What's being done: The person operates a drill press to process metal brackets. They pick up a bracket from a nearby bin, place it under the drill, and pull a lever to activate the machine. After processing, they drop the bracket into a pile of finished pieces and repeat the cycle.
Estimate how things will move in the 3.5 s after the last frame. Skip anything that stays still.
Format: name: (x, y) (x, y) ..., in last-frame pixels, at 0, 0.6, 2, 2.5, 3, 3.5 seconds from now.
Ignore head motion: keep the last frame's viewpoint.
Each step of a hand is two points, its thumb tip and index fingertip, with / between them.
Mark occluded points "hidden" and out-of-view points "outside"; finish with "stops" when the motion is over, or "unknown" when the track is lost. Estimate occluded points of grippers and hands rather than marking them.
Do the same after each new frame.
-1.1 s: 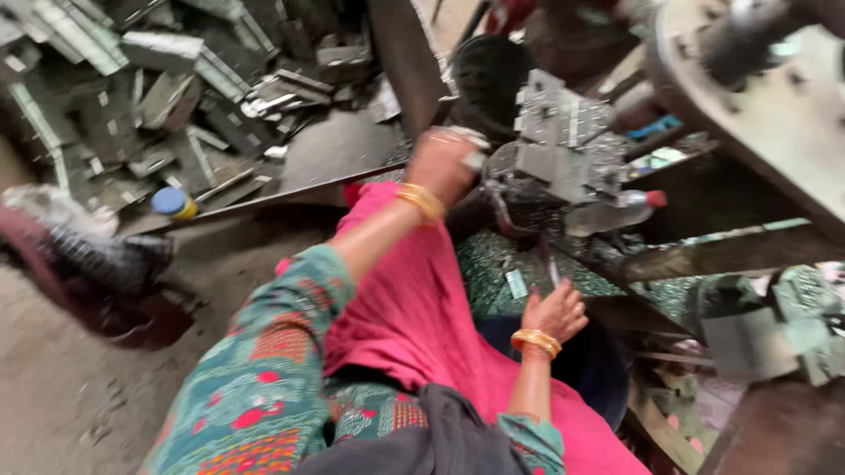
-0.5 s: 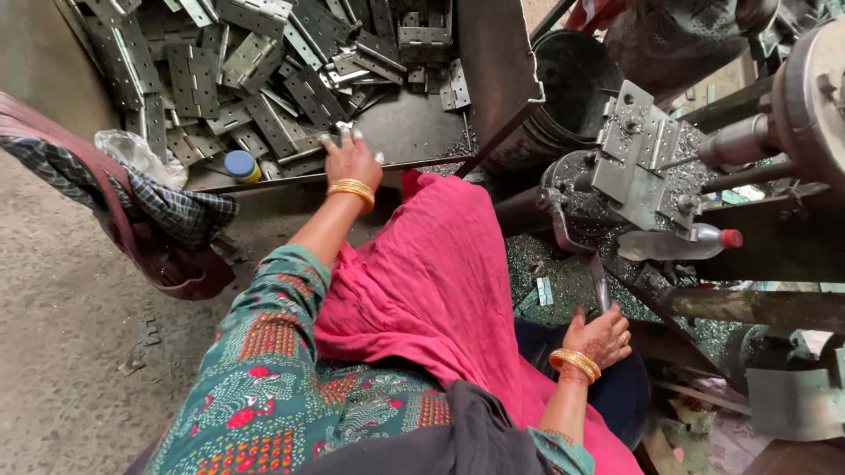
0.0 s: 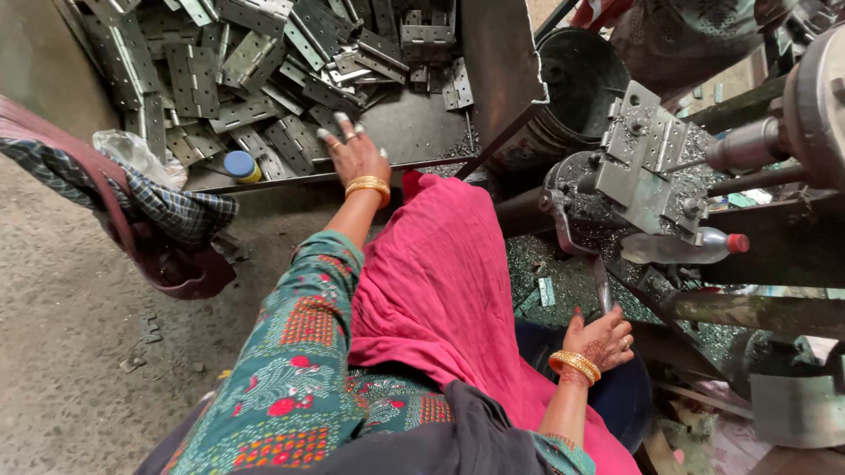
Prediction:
steel hinge bracket: (321, 132) (380, 131) (396, 124) (400, 129) (431, 116) (431, 116)
left hand: (381, 149)/(351, 120) (383, 147)/(366, 141) (371, 136)/(354, 106) (375, 131)/(365, 105) (401, 128)/(383, 90) (408, 127)/(397, 82)

